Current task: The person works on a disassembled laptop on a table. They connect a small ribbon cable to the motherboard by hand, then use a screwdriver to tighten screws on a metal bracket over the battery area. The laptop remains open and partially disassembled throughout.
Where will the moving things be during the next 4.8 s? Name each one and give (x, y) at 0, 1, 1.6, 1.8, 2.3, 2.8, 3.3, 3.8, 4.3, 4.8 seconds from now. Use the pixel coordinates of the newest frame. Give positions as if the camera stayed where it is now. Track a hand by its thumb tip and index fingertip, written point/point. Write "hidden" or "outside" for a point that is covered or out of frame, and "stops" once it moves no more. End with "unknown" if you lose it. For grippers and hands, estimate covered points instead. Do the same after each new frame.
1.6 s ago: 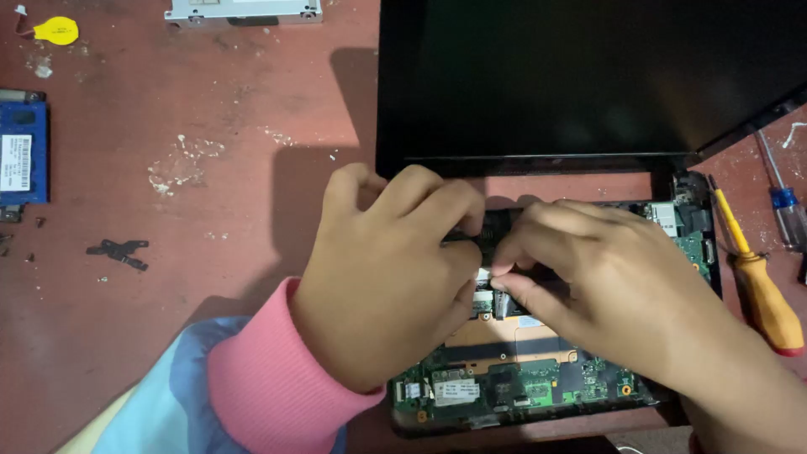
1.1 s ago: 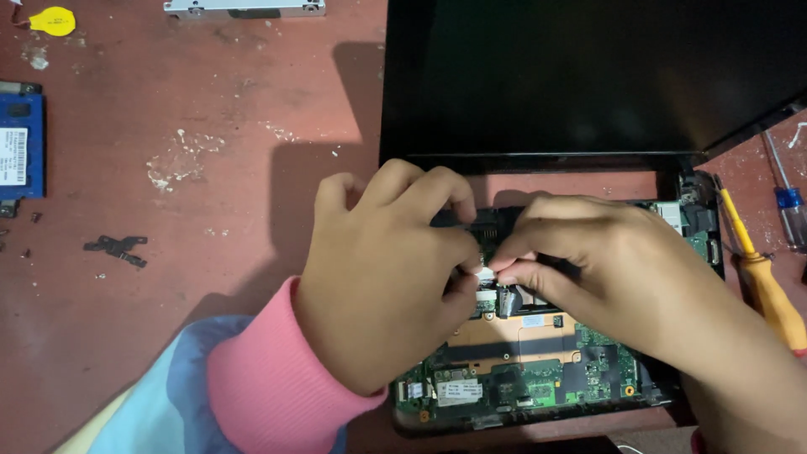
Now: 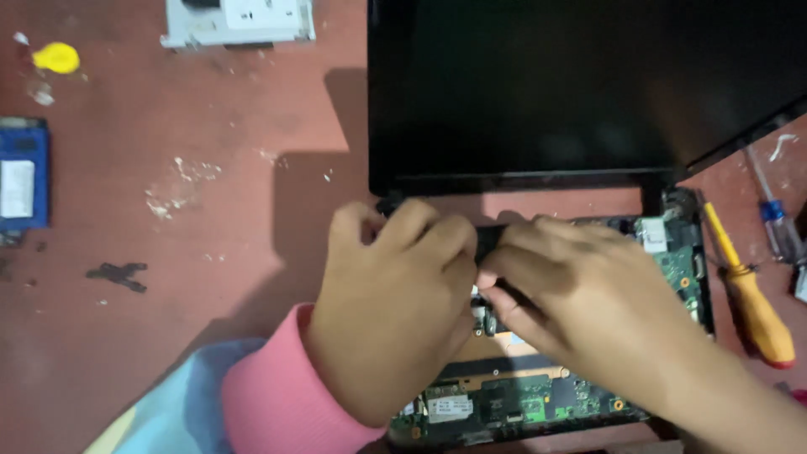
small ribbon cable: (487, 309) hidden hidden hidden hidden hidden hidden hidden hidden (505, 327)
left hand: (462, 292)/(460, 275) (474, 289)/(478, 266) (472, 268)/(457, 257) (477, 273)/(457, 277) (470, 309)/(443, 307) (532, 357)/(488, 319) (603, 419)/(473, 318) (625, 435)/(484, 355) (546, 370)/(477, 328) (513, 397)/(470, 339)
right hand: (487, 286)/(507, 282) (774, 328)/(783, 301) (796, 353)/(774, 315) (794, 355)/(760, 314) (777, 369)/(759, 336) (725, 336)/(724, 304) (705, 324)/(728, 282) (735, 329)/(749, 292) (597, 387)/(594, 348) (504, 349)/(500, 316)

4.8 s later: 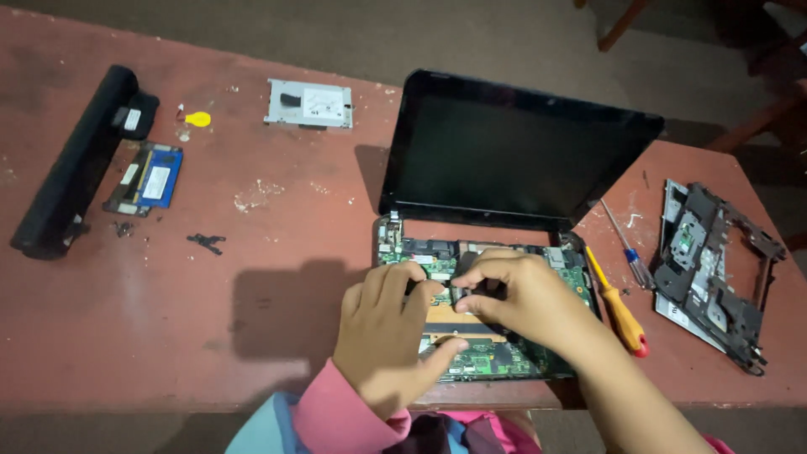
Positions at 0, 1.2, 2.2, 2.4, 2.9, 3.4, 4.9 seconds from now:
right hand: (456, 309)/(453, 289) (458, 301)/(454, 283) (457, 296)/(454, 278) (458, 299)/(453, 281) (459, 298)/(454, 280) (457, 295)/(449, 279) (453, 290)/(453, 283)

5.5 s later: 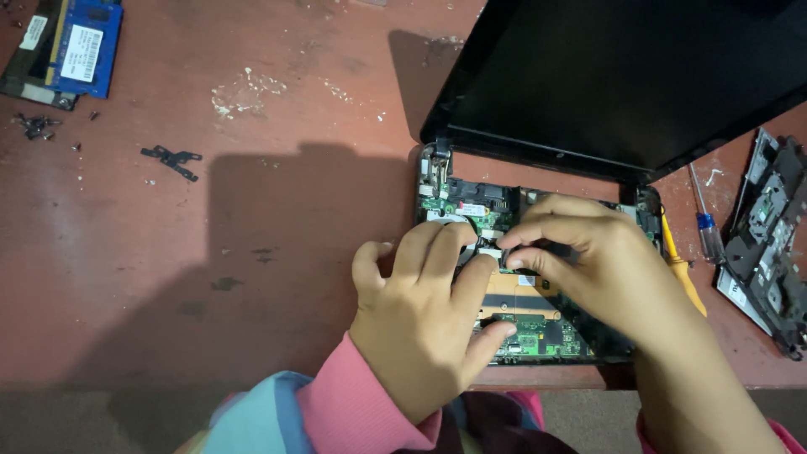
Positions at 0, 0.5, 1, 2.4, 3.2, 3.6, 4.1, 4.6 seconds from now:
left hand: (507, 332)/(482, 277) (505, 329)/(481, 276) (508, 331)/(481, 277) (503, 331)/(479, 274) (503, 333)/(485, 277) (535, 329)/(490, 264) (501, 240)/(490, 243) (497, 232)/(483, 252)
right hand: (512, 254)/(503, 246) (529, 263)/(508, 249) (517, 268)/(507, 233) (509, 269)/(512, 250) (510, 270)/(506, 249) (520, 269)/(509, 248) (513, 261)/(517, 253) (513, 262)/(521, 258)

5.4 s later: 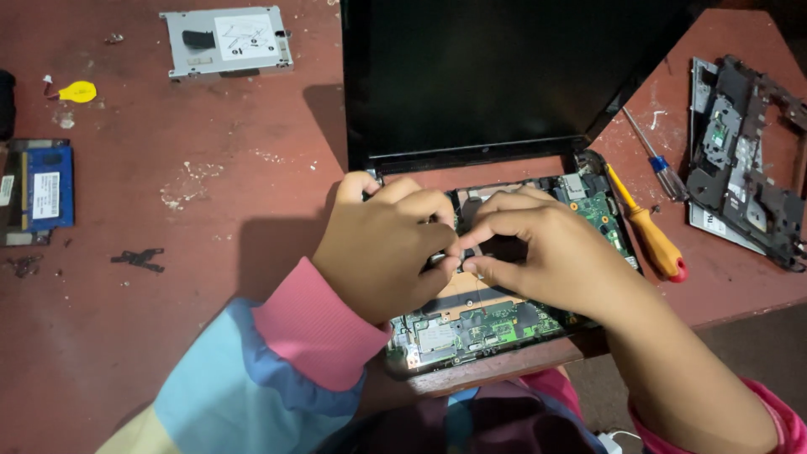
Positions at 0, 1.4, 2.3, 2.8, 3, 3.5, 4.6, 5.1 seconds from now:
left hand: (455, 251)/(439, 254) (447, 245)/(446, 253) (460, 243)/(441, 249) (459, 242)/(441, 246) (452, 243)/(448, 256) (453, 244)/(441, 247) (439, 227)/(449, 248) (448, 228)/(443, 242)

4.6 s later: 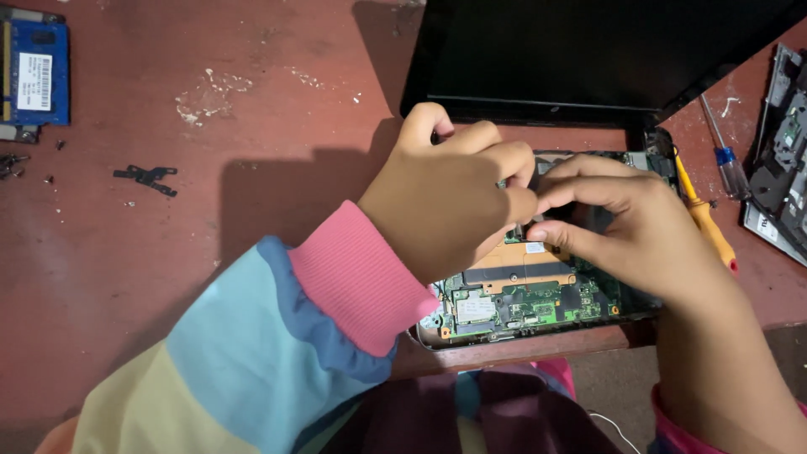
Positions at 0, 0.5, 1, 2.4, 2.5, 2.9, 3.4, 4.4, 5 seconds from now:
small ribbon cable: (526, 226) (526, 227) (513, 235) (501, 237) stops
left hand: (499, 187)/(506, 212) (507, 189)/(499, 204) (507, 198)/(499, 202) (492, 217)/(491, 216) (493, 214)/(492, 219) (489, 221)/(485, 221) (489, 217)/(484, 221) (492, 217)/(488, 222) (494, 225)/(494, 220)
right hand: (533, 236)/(527, 214) (534, 233)/(527, 223) (519, 246)/(518, 235) (511, 235)/(508, 229) (510, 236)/(505, 232) (508, 242)/(511, 234) stops

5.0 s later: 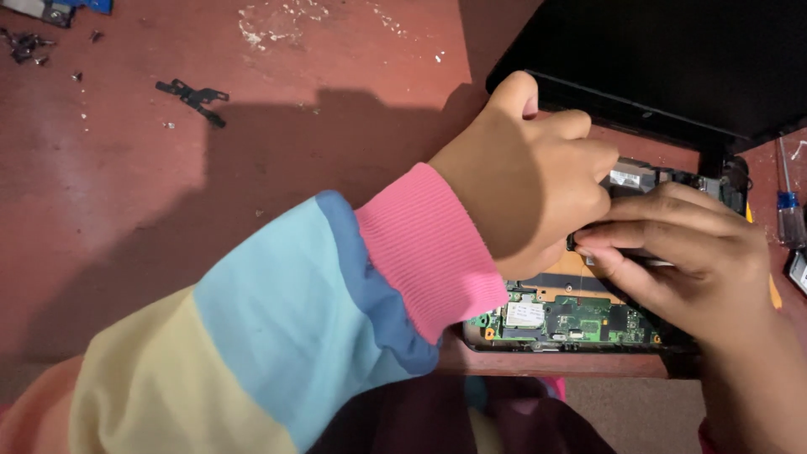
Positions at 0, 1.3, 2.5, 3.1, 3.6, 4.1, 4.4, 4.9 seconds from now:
left hand: (570, 226)/(568, 220) (565, 222)/(553, 222) (557, 232)/(557, 227) (556, 221)/(560, 223) (559, 233)/(562, 222) (567, 225)/(561, 219) (567, 219)/(565, 216) (567, 201)/(553, 222)
right hand: (584, 247)/(584, 238) (578, 258)/(587, 241) (577, 238)/(576, 233) (572, 243)/(571, 235) (584, 237)/(570, 235) (600, 256)/(578, 237) (610, 262)/(580, 241) (602, 246)/(586, 242)

